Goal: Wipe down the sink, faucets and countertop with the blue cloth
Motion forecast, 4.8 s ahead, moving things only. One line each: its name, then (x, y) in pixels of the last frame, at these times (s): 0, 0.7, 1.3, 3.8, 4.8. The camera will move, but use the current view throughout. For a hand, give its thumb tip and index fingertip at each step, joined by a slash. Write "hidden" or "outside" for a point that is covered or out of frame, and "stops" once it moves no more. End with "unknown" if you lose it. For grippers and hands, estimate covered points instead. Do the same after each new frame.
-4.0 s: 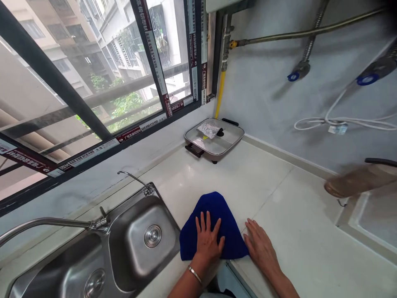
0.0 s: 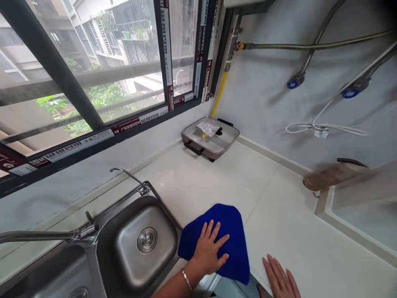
blue cloth: (217, 242) (171, 172) (223, 191) outside outside
left hand: (229, 258)/(230, 235) (180, 174)/(174, 166) (233, 196)/(230, 184) outside outside
right hand: (262, 286)/(265, 262) (264, 280)/(263, 253) (272, 285)/(270, 252) outside outside

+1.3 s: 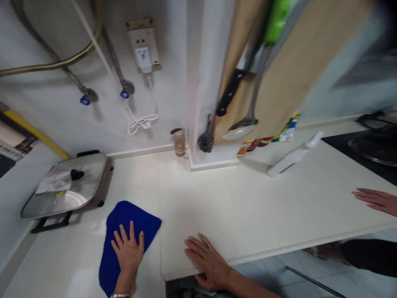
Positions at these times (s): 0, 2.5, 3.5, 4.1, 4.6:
blue cloth: (127, 242) (276, 205) (312, 206) (232, 211) (237, 208)
left hand: (139, 234)/(130, 224) (265, 212)/(278, 201) (301, 214)/(319, 208) (223, 217)/(231, 204) (229, 217)/(234, 205)
right hand: (202, 279)/(185, 254) (276, 213)/(278, 196) (311, 214)/(321, 204) (231, 216)/(229, 198) (242, 218)/(235, 201)

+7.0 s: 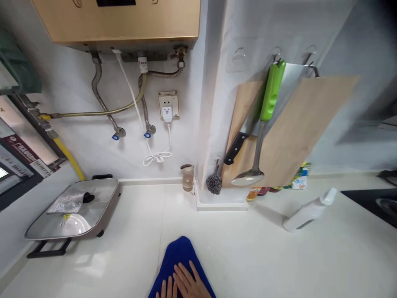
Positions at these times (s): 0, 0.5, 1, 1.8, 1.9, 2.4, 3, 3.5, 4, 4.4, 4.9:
blue cloth: (181, 275) (170, 242) (171, 208) (146, 237) (146, 248) (194, 282) (277, 261) (252, 246) (177, 262) (166, 223) (135, 207)
right hand: outside/(172, 275) (175, 242)/(169, 228) (173, 207)/(170, 198) (149, 234)/(143, 224) (149, 245)/(142, 233) (201, 296)/(192, 270) (284, 270)/(279, 245) (254, 249)/(254, 232) (181, 263)/(176, 242) (171, 220)/(166, 210) (137, 206)/(134, 197)

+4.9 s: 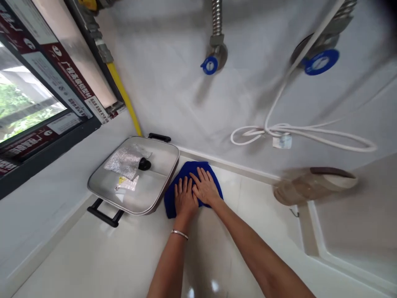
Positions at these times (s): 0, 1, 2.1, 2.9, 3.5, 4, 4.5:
blue cloth: (193, 188) outside outside (97, 245) (173, 272) outside outside
left hand: (195, 194)/(192, 181) outside outside (105, 251)/(97, 235) (176, 285)/(171, 258) outside unknown
right hand: (195, 187)/(192, 173) outside outside (103, 240)/(98, 227) (178, 269)/(172, 248) outside outside

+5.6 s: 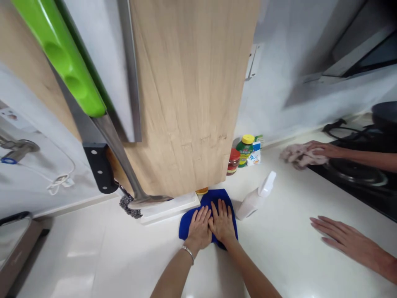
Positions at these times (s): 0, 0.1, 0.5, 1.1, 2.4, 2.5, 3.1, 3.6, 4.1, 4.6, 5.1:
blue cloth: (209, 218) (209, 215) (203, 257) outside (116, 240) (114, 235) (106, 232) (71, 243) (58, 270) outside outside
left hand: (213, 228)/(212, 211) (214, 227)/(211, 210) (210, 278)/(205, 248) outside (118, 246)/(114, 231) (115, 242)/(112, 228) (103, 240)/(102, 227) (69, 249)/(66, 238) (61, 277)/(52, 268) outside outside
right hand: (212, 218)/(212, 202) (212, 217)/(211, 202) (207, 255)/(206, 235) outside/(123, 294) (124, 235)/(118, 221) (121, 232)/(115, 219) (109, 229)/(108, 216) (73, 241)/(70, 229) (58, 271)/(53, 259) outside outside

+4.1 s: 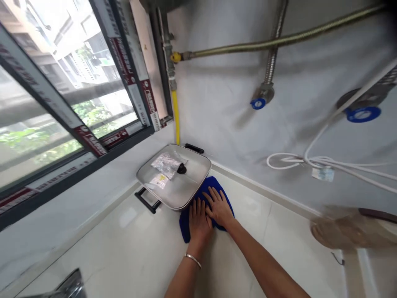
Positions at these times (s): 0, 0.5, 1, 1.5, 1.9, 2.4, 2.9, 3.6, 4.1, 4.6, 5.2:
blue cloth: (206, 208) outside outside (152, 230) (153, 216) (123, 252) outside outside (108, 287) (102, 268) outside
left hand: (208, 218)/(204, 203) outside/(178, 293) outside (154, 239)/(153, 221) (156, 218)/(156, 204) (126, 262)/(122, 243) outside outside outside/(99, 290) (110, 274)/(93, 263) outside
right hand: (205, 208)/(203, 194) (185, 296)/(175, 269) outside (156, 226)/(157, 212) (161, 214)/(160, 207) (128, 248)/(126, 232) outside outside (111, 286)/(93, 279) (106, 259)/(93, 252) outside

